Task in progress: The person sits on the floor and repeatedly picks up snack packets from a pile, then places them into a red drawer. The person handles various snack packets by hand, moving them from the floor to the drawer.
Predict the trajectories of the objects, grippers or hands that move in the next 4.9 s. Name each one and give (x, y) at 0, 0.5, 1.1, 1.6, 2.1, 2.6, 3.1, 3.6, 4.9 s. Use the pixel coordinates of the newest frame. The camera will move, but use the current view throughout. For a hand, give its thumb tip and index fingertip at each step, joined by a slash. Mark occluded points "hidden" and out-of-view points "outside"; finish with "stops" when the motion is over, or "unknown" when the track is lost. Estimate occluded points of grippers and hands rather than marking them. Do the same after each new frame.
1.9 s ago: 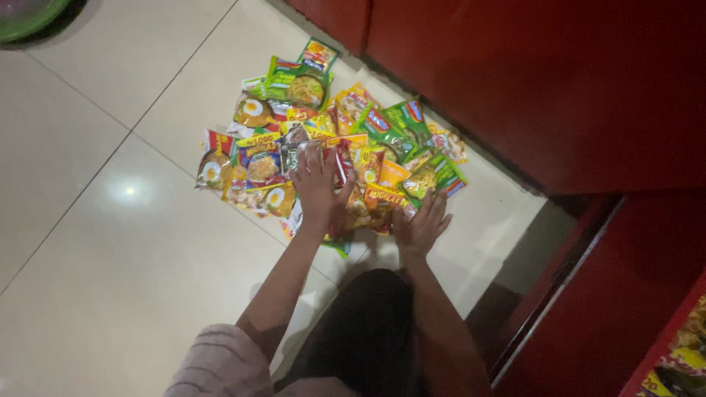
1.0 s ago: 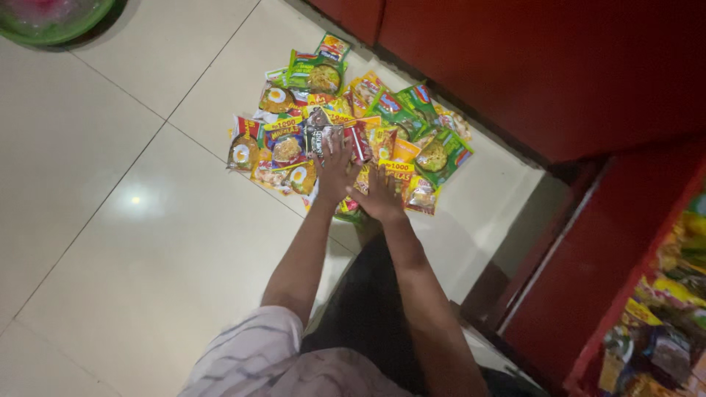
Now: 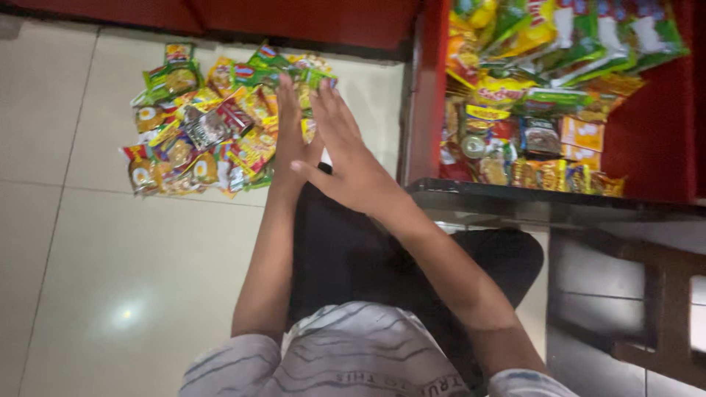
dark brown and silver sachet: (541, 136) (549, 144) (557, 151) (542, 149) (534, 159) (534, 161) (535, 154) (555, 135) (216, 136)
left hand: (325, 122)/(291, 80) (510, 99)/(547, 35) (543, 142)/(562, 138) (529, 151)/(553, 145) (528, 150)/(545, 148) (517, 155)/(531, 156) (515, 154)/(538, 156) (536, 148)/(541, 148) (242, 166)/(230, 141)
right hand: (296, 166)/(315, 93) (538, 134)/(568, 81) (559, 145)/(551, 135) (541, 161)/(539, 153) (539, 161)/(537, 153) (548, 166)/(541, 156) (556, 157)/(542, 149) (568, 150)/(555, 136) (273, 174)/(269, 148)

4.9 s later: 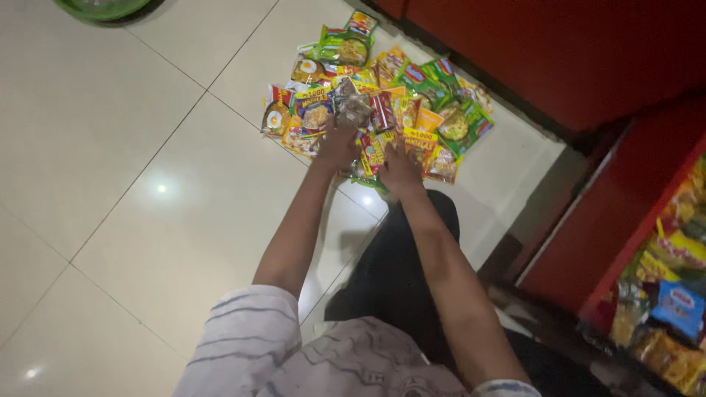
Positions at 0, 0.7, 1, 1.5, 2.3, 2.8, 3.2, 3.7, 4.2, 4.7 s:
blue sachet: (680, 307) (680, 307) (680, 307) (680, 307) (705, 310) (669, 297) (686, 302) outside outside outside
left hand: (358, 148)/(360, 120) (359, 162)/(352, 130) (357, 140)/(366, 118) (540, 145)/(598, 115) (702, 307)/(704, 302) (665, 285)/(688, 290) (685, 290)/(704, 295) outside (697, 299)/outside outside
right hand: (381, 169)/(389, 143) (383, 170)/(389, 138) (385, 167)/(397, 133) (560, 214)/(600, 163) outside outside outside outside outside outside

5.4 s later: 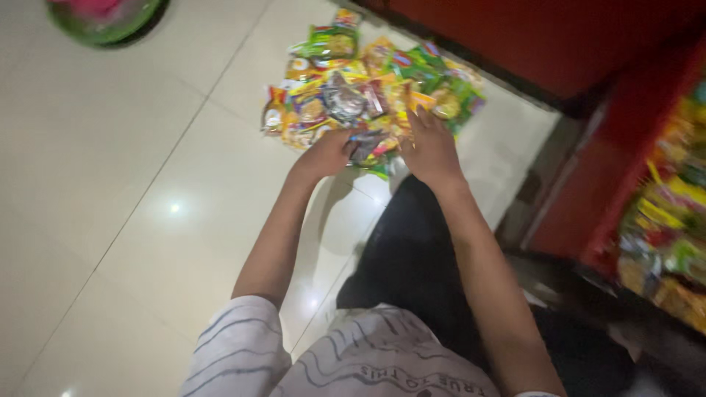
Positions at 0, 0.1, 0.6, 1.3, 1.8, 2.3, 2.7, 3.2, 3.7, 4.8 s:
blue sachet: (364, 144) (348, 151) (323, 116) (312, 130) (320, 120) (307, 133) stops
left hand: (356, 144)/(366, 128) (339, 151)/(343, 145) (325, 115)/(326, 102) (340, 161)/(321, 129) (334, 116)/(308, 90) (354, 120)/(341, 92) (356, 123)/(346, 94) (382, 135)/(383, 88) (615, 143)/(704, 79) outside
right hand: (402, 139)/(411, 108) (389, 136)/(393, 111) (380, 149)/(376, 134) (361, 164)/(377, 129) (360, 162)/(378, 130) (363, 163)/(381, 132) (361, 161)/(386, 127) (399, 158)/(433, 116) (649, 199)/outside outside

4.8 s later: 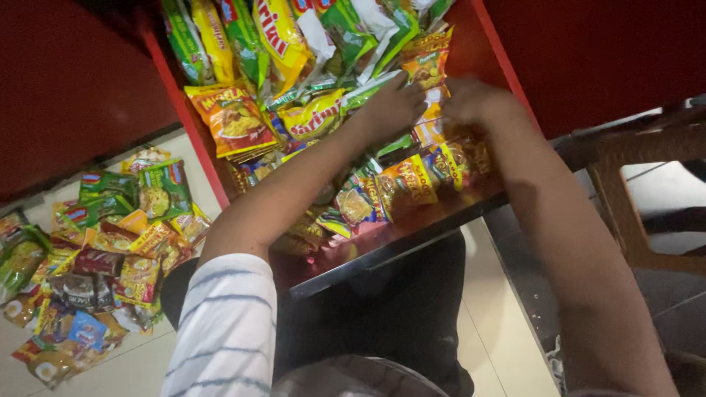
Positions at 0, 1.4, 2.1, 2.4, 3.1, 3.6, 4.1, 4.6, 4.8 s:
pair of orange and white sachets: (432, 106) (421, 104) (311, 134) (124, 224) (58, 356) (88, 312) (98, 308) (91, 309) (97, 306)
left hand: (416, 117)/(415, 111) (408, 117)/(412, 106) (281, 141)/(297, 98) (102, 245)/(82, 207) (68, 368)/(67, 357) (108, 321)/(97, 315) (100, 322)/(111, 325) (113, 314)/(80, 313) (115, 315)/(84, 313)
right hand: (441, 109)/(445, 88) (412, 90)/(413, 92) (400, 64)/(401, 56) (234, 177)/(235, 116) (140, 294)/(130, 263) (148, 285)/(147, 258) (161, 295)/(137, 270) (163, 291)/(138, 268) (158, 298)/(136, 270)

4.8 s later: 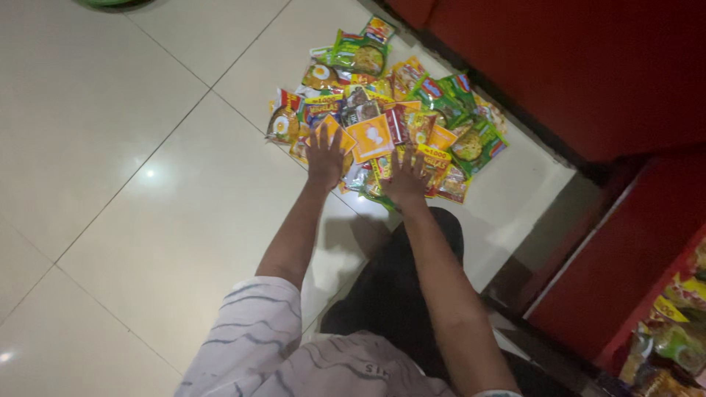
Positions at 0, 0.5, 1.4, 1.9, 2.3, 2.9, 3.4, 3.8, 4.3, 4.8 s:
left hand: (343, 151)/(339, 129) (363, 155)/(357, 118) outside outside outside outside outside outside outside outside
right hand: (383, 182)/(396, 151) (398, 181)/(426, 144) outside outside outside outside outside outside outside outside

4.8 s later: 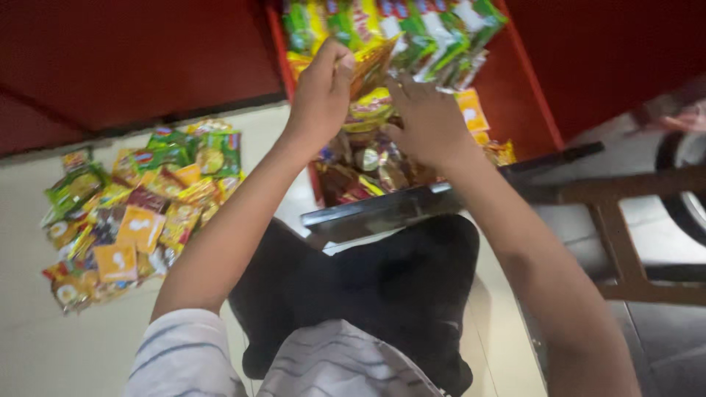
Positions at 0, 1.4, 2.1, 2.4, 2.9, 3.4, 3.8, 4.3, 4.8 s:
orange Migelas noodle packet: (371, 66) (62, 284) (56, 281) stops
left hand: (349, 60)/(346, 58) (97, 267)/(63, 270) (138, 243)/(110, 234) (160, 235)/(123, 222) (162, 236)/(128, 223) (166, 239)/(123, 226) (139, 173)/(77, 138) (310, 72)/outside (452, 113)/(467, 87)
right hand: (388, 130)/(391, 78) (174, 241)/(157, 228) (175, 250)/(157, 222) (172, 252)/(155, 223) (174, 254)/(151, 227) (167, 249)/(141, 219) (145, 257)/(109, 216) (389, 122)/(393, 68) (469, 126)/(470, 111)

